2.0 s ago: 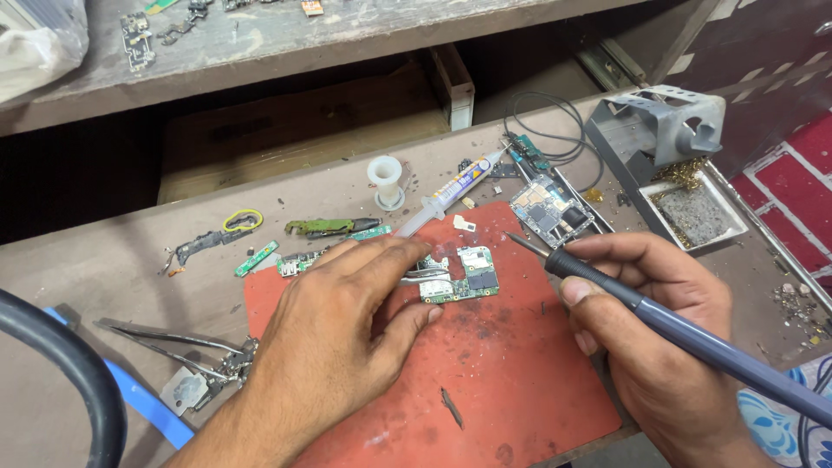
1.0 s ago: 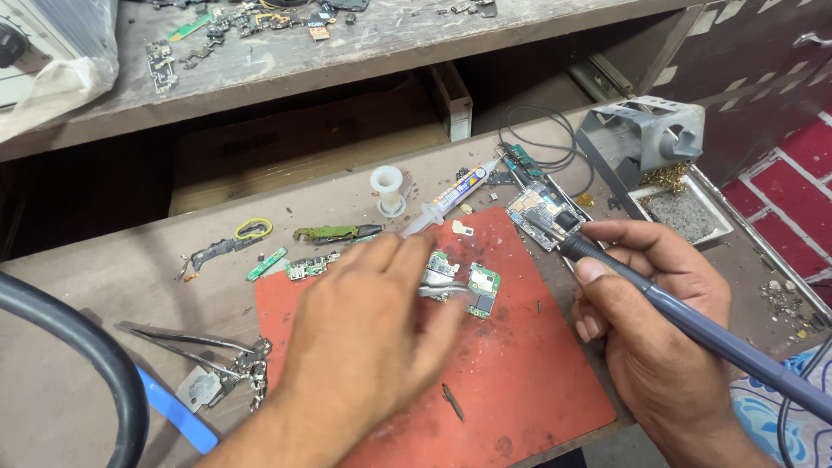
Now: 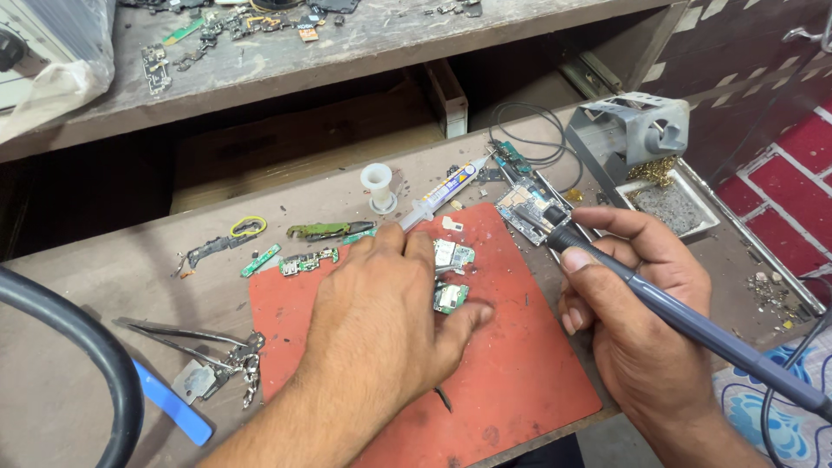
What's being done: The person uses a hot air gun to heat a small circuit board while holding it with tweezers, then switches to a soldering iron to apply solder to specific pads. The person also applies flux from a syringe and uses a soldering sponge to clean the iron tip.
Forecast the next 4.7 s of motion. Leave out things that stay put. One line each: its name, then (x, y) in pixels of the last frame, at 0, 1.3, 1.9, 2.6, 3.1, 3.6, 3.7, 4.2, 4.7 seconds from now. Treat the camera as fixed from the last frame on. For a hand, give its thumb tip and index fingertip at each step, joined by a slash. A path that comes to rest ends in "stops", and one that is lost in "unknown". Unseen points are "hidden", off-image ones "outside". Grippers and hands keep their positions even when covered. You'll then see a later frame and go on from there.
blue-gray soldering iron: (673, 309) (685, 310) (702, 315) (695, 320) (717, 316) (713, 313) (710, 313) (659, 323) (632, 327)
curved metal tweezers: (442, 270) (413, 200) (509, 223) (489, 217) stops
small green U-shaped circuit board: (447, 273) (431, 264) stops
flux syringe: (441, 195) (441, 195) (441, 195) (453, 176) (497, 198) (521, 190) (507, 200) (404, 185) (380, 191)
left hand: (470, 312)/(414, 255) (392, 222)/(417, 194) (451, 220)/(477, 199) (426, 209)/(423, 194) (480, 195)/(491, 142) (534, 212)/(542, 89) (543, 234)/(522, 90) (427, 208)/(356, 56) (395, 212)/(331, 78)
right hand: (578, 258)/(577, 217) (599, 254)/(599, 216) (624, 249)/(629, 209) (599, 254)/(602, 216) (653, 244)/(660, 210) (642, 244)/(653, 206) (638, 242)/(647, 205) (559, 269)/(555, 240) (527, 287)/(523, 259)

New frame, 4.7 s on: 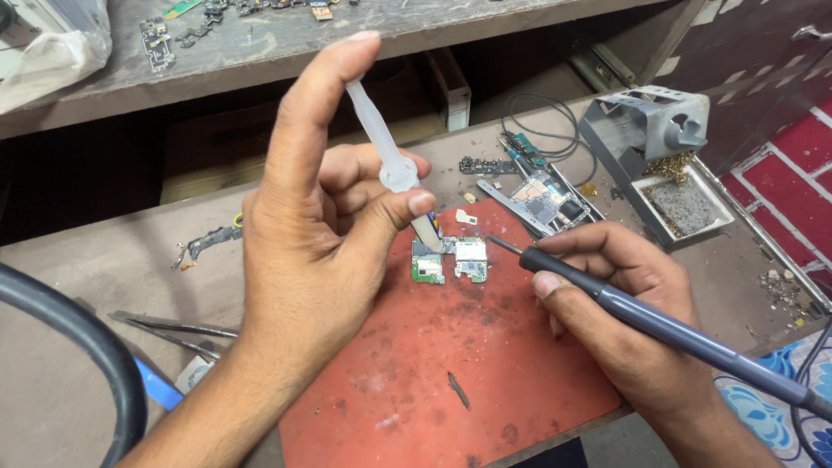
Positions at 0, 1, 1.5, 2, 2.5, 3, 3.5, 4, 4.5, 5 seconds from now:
blue-gray soldering iron: (657, 324) (655, 323) (655, 323) (655, 322) (655, 322) (670, 315) (716, 302) (725, 309) (750, 300) (754, 301)
curved metal tweezers: (516, 209) (516, 209) (516, 209) (516, 209) (516, 209) (516, 209) (516, 209) (516, 209) (567, 234) (565, 243)
flux syringe: (400, 177) (423, 193) (428, 193) (443, 192) (445, 194) (394, 145) (522, 190) (510, 180) (445, 204) (445, 204)
left hand: (416, 199)/(354, 50) (430, 210)/(401, 83) (431, 213)/(407, 81) (443, 210)/(424, 81) (447, 204)/(428, 81) (399, 158)/(319, 5) (441, 221)/(504, 158) (453, 222)/(467, 198) (532, 224)/(555, 225) (541, 222)/(558, 219)
right hand: (546, 282)/(540, 252) (543, 281)/(540, 251) (544, 282)/(541, 252) (544, 282)/(541, 252) (544, 281)/(541, 251) (564, 266)/(562, 233) (635, 240)/(641, 204) (641, 240)/(650, 205) (685, 234)/(696, 203) (692, 233)/(701, 202)

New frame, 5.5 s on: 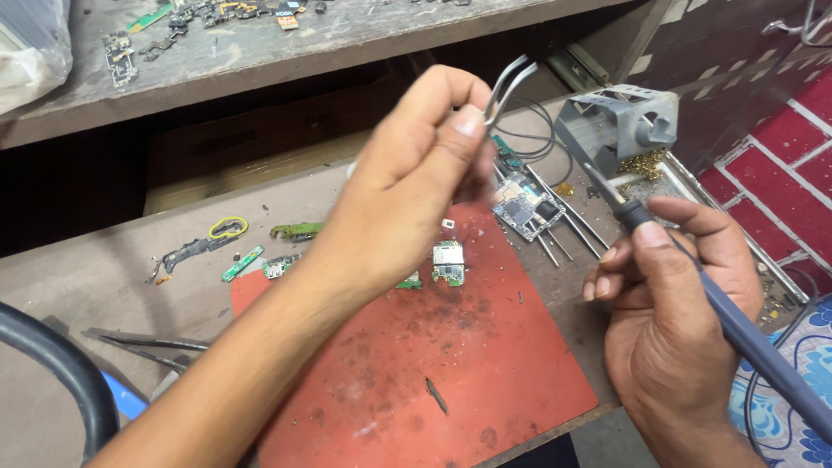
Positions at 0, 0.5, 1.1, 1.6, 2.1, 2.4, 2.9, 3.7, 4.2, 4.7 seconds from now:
blue-gray soldering iron: (718, 299) (634, 309) (625, 286) (624, 290) (612, 312) (612, 317) (613, 318) (613, 317) (613, 321) (611, 323)
curved metal tweezers: (491, 114) (390, 246) (407, 259) stops
left hand: (481, 124)/(493, 137) (380, 263)/(390, 243) (388, 269)/(401, 250) (388, 269)/(398, 259) (390, 269)/(401, 257) (390, 270)/(401, 258) (387, 271)/(396, 265) stops
right hand: (648, 235)/(651, 208) (528, 291)/(518, 258) (519, 284)/(511, 268) (516, 295)/(511, 276) (507, 307)/(503, 279) (501, 309)/(499, 280) stops

